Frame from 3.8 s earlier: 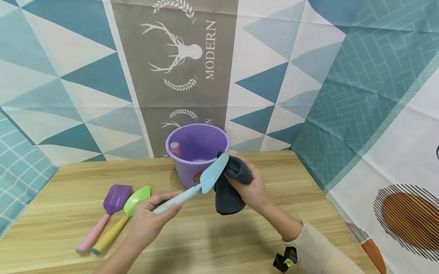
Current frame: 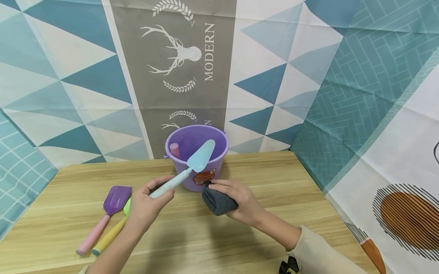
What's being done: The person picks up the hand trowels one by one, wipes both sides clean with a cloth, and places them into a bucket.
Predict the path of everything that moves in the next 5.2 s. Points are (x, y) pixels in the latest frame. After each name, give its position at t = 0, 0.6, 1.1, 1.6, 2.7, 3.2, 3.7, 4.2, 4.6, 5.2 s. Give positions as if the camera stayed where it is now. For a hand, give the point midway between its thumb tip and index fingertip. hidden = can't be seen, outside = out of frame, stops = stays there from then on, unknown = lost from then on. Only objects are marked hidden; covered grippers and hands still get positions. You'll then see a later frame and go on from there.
light blue trowel: (187, 173) (182, 168) (181, 167) (179, 164) (179, 154) (180, 154) (182, 155) (185, 155) stops
left hand: (168, 185) (162, 178) (161, 173) (163, 167) (168, 151) (172, 150) (173, 152) (179, 152) (180, 150) (181, 148)
right hand: (210, 199) (208, 203) (207, 205) (207, 208) (206, 209) (207, 209) (209, 208) stops

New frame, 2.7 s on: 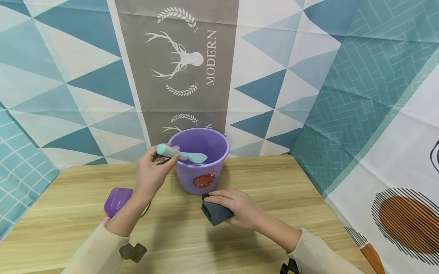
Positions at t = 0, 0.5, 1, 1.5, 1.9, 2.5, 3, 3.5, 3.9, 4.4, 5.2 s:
left hand: (170, 153) (173, 152) (175, 154) (180, 154) (181, 152) (183, 150) (183, 151) (183, 152) stops

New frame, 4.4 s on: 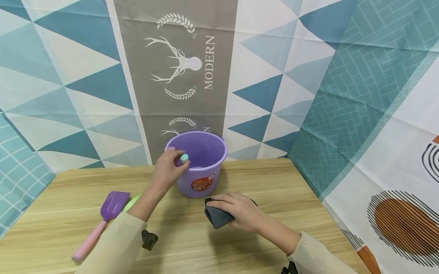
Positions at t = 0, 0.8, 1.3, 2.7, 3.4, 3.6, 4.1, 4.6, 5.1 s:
left hand: (182, 159) (181, 158) (179, 157) (174, 158) (170, 157) (168, 157) (162, 159) (148, 167) (132, 181)

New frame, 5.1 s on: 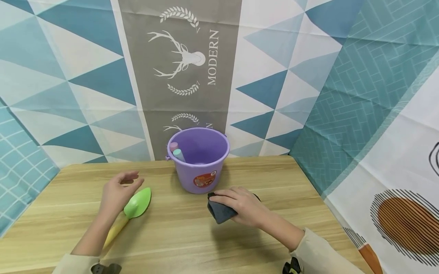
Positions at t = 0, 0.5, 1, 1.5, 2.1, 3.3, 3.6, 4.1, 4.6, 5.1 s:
green trowel with yellow handle: (126, 218) (126, 218) (126, 218) (126, 218) (127, 218) (127, 219) (127, 218) (127, 216) (129, 214) (135, 214)
left hand: (135, 176) (127, 192) (123, 206) (117, 216) (117, 220) (117, 228) (117, 224) (116, 221) (117, 221) (121, 223)

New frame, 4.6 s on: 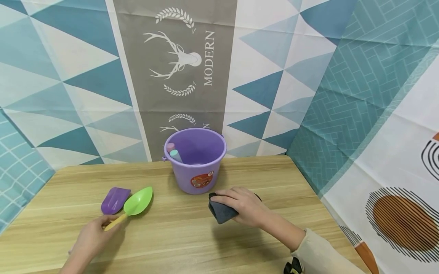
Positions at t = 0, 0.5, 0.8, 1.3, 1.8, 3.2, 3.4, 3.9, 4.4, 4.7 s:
green trowel with yellow handle: (126, 215) (131, 215) (138, 215) (147, 216) (154, 217) (183, 219) (184, 219) (182, 216) (179, 218) (185, 217)
dark gray cloth: (225, 208) (225, 207) (225, 207) (224, 206) (222, 204) (212, 205) (212, 208) (223, 203) (224, 200) (212, 207)
left hand: (113, 222) (118, 224) (123, 225) (133, 225) (141, 226) (171, 227) (173, 226) (170, 224) (167, 226) (174, 225)
right hand: (214, 209) (215, 208) (215, 208) (213, 207) (211, 204) (195, 206) (195, 210) (205, 205) (205, 202) (192, 207)

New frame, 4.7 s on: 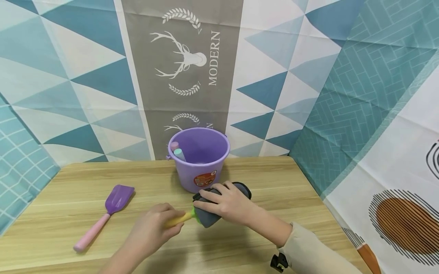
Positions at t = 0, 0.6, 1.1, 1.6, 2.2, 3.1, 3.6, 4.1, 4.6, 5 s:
green trowel with yellow handle: (189, 215) (185, 213) (183, 209) (188, 205) (183, 206) (187, 203) (183, 204) (191, 205) (189, 205) (185, 204)
dark gray cloth: (216, 205) (228, 198) (226, 199) (219, 204) (235, 191) (228, 200) (235, 193) (219, 203) (226, 197) (236, 191)
left hand: (178, 223) (172, 221) (171, 216) (176, 214) (170, 213) (174, 211) (170, 212) (180, 212) (177, 212) (172, 213)
right hand: (196, 205) (209, 199) (207, 198) (197, 205) (214, 191) (206, 199) (215, 192) (195, 201) (203, 195) (216, 190)

